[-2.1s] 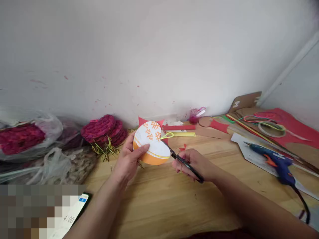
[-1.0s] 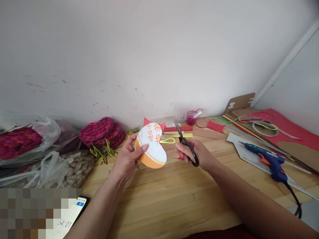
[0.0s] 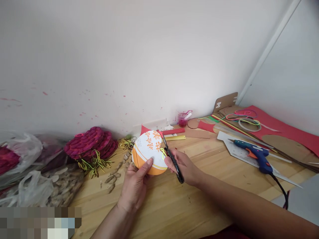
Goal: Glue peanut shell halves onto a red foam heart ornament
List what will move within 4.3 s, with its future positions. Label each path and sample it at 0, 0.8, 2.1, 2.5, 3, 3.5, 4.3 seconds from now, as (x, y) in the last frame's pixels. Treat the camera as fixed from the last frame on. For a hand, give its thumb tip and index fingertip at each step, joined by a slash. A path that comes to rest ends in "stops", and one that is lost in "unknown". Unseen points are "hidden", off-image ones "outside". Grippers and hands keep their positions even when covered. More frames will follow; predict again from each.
red foam heart ornament with cardboard backing: (150, 152) (153, 155) (149, 153) (146, 153) (143, 154) (145, 155) (141, 153)
left hand: (153, 158)/(147, 147) (159, 162)/(150, 150) (152, 159)/(145, 147) (148, 156)/(141, 145) (143, 153)/(137, 144) (146, 155)/(139, 145) (141, 153)/(134, 143)
right hand: (162, 162)/(169, 162) (162, 161)/(166, 165) (163, 159)/(174, 165) (162, 160)/(173, 166) (161, 164)/(172, 168) (163, 160)/(174, 166) (162, 161)/(175, 168)

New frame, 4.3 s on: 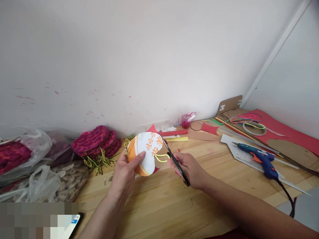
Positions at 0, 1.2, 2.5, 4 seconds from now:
left hand: (145, 152)/(138, 143) (145, 153)/(136, 143) (144, 153)/(135, 139) (143, 158)/(134, 137)
right hand: (165, 161)/(178, 169) (169, 161)/(178, 169) (167, 164)/(179, 170) (167, 170)/(181, 172)

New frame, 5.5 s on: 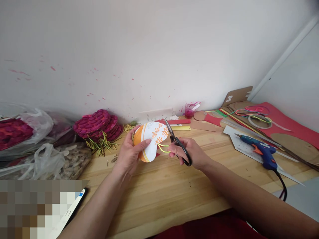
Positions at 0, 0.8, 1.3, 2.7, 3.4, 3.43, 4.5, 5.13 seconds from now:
red foam heart ornament with cardboard backing: (150, 139) (164, 144) (164, 144) (154, 155) (154, 158) (154, 158) (152, 155) (152, 140)
black scissors: (177, 142) (170, 156) (167, 159) (195, 173) (194, 176) (194, 176) (193, 175) (192, 163)
left hand: (152, 139)/(140, 126) (164, 157)/(165, 154) (168, 158)/(169, 156) (154, 155)/(150, 152) (155, 158)/(151, 154) (154, 158)/(150, 153) (153, 154)/(148, 150) (149, 143)/(144, 143)
right hand: (167, 149)/(172, 152) (161, 164)/(170, 161) (161, 169)/(169, 165) (188, 188)/(203, 178) (186, 193)/(202, 185) (186, 193)/(202, 186) (187, 190)/(203, 181) (174, 171)/(177, 167)

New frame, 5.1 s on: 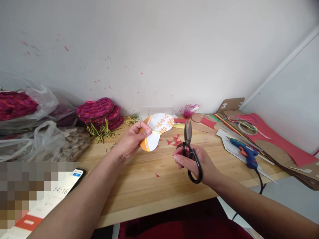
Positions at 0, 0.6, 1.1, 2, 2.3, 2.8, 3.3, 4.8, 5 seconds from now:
red foam heart ornament with cardboard backing: (156, 129) (162, 132) (168, 136) (146, 118) (147, 117) (145, 117) (144, 117) (155, 129) (155, 128)
black scissors: (190, 152) (189, 141) (206, 143) (213, 140) stops
bunch of red foam scraps: (175, 141) (175, 141) (175, 141) (175, 141) (175, 141) (175, 141) hidden (158, 154) (156, 155)
left hand: (153, 131)/(147, 132) (163, 139)/(159, 139) (166, 145)/(165, 144) (144, 124)/(141, 121) (145, 124)/(142, 122) (143, 123)/(141, 122) (143, 123)/(141, 121) (151, 133)/(152, 131) (151, 132)/(151, 130)
right hand: (174, 157)/(176, 156) (172, 141)/(177, 143) (204, 143)/(210, 146) (160, 160)/(153, 148) (171, 202)/(154, 183) (176, 148)/(182, 133) unknown

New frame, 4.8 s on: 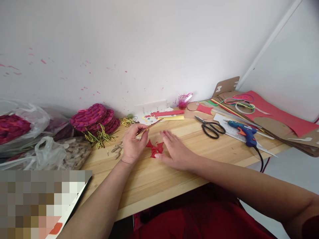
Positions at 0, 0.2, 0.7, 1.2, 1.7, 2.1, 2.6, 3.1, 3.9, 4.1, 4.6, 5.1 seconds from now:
red foam heart ornament with cardboard backing: (150, 125) (149, 125) (160, 132) (177, 130) (177, 133) stops
bunch of red foam scraps: (156, 149) (155, 150) (153, 152) (152, 151) (155, 150) (157, 150) (143, 143) outside outside stops
small red foam scrap: hidden hidden hidden hidden hidden hidden (154, 153) (154, 153) (154, 153) (154, 153) (158, 151) (138, 142)
left hand: (146, 131)/(146, 128) (146, 130)/(145, 127) (151, 136)/(155, 134) (155, 147)/(155, 134) (156, 152)/(161, 149) (156, 151)/(158, 153) (145, 143)/(145, 144) outside (109, 131)/(110, 131) (150, 157)/(158, 155) (156, 151)/(159, 153) (131, 143)/(134, 145)
right hand: (155, 159)/(159, 135) (151, 163)/(158, 138) (168, 147)/(164, 143) (185, 129)/(186, 131) stops

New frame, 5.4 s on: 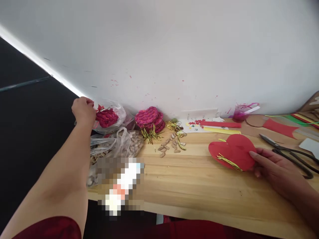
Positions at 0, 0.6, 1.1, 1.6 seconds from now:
red foam heart ornament with cardboard backing: (233, 152) (232, 152) (239, 164) (231, 162)
left hand: (93, 105)/(94, 106) (148, 117)/(146, 115) (234, 178)/(236, 174) outside/(278, 234)
right hand: (247, 152)/(248, 155) (247, 152)/(246, 153) (248, 166)/(246, 160) (246, 165)/(242, 156)

